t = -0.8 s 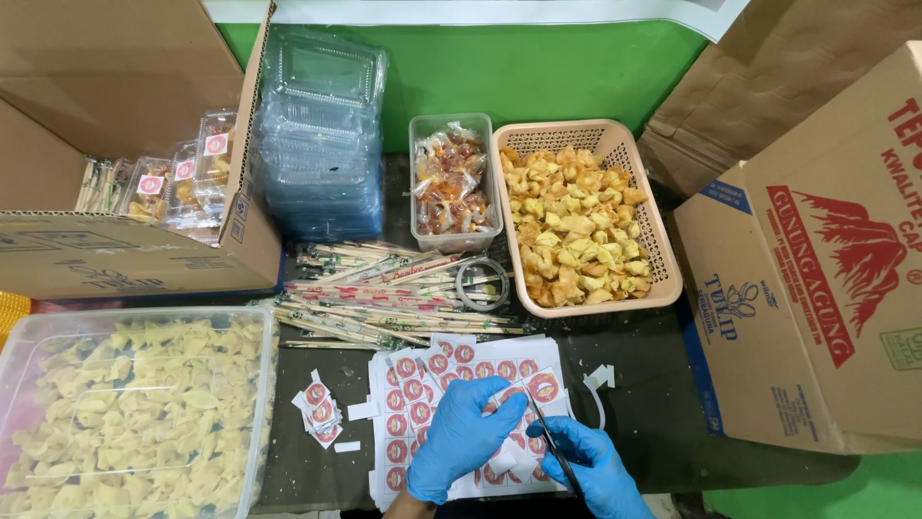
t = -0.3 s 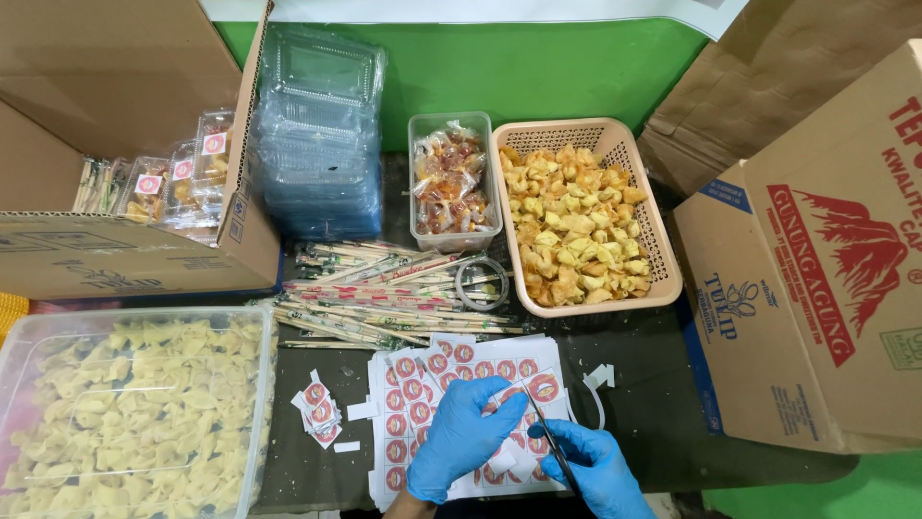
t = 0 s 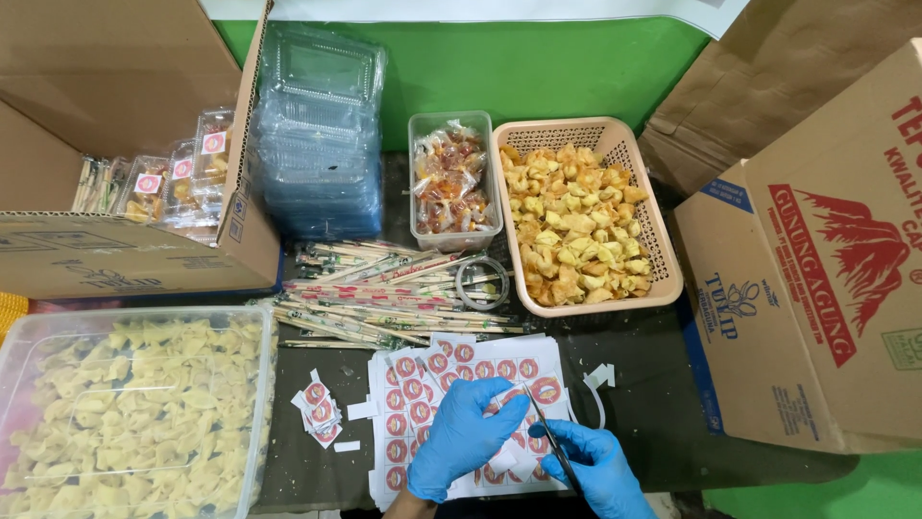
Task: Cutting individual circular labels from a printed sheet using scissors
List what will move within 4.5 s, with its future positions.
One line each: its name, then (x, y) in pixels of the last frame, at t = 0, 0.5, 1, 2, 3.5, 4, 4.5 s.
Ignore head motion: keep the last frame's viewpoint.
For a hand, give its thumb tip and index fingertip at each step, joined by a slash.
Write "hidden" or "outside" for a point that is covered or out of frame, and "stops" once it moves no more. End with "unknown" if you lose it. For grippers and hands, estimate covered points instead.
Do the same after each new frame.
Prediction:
strip of round red labels: (519, 395) (516, 399) (519, 393) (502, 380) (512, 397) stops
left hand: (525, 393)/(493, 418) (529, 396)/(493, 419) (505, 397)/(484, 426) (501, 383)/(474, 403) (517, 394)/(490, 419) (516, 392)/(486, 417) (520, 395)/(494, 421)
right hand: (540, 459)/(533, 428) (541, 450)/(534, 422) (538, 432)/(535, 410) (529, 450)/(516, 422) (536, 458)/(519, 436) stops

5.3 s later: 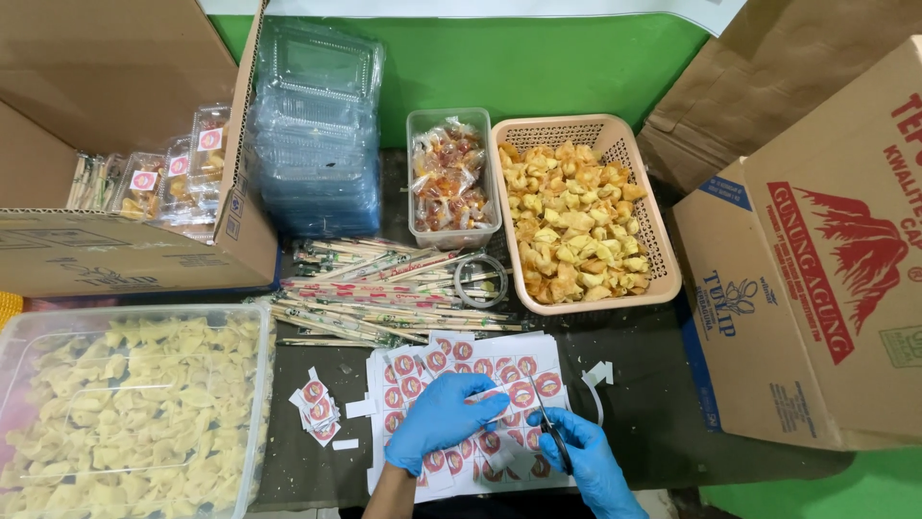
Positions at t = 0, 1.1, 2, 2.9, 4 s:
black-handled scissors: (552, 430) (532, 436) (534, 437) (536, 437) (529, 427)
strip of round red labels: (517, 394) (503, 391) (503, 393) (502, 396) (490, 378)
left hand: (506, 394)/(491, 418) (504, 390)/(477, 418) (508, 391)/(480, 419) (511, 393)/(489, 419) (485, 379)/(457, 398)
right hand: (536, 432)/(529, 416) (523, 445)/(508, 423) (531, 459)/(514, 434) (528, 453)/(515, 435) (522, 428)/(501, 428)

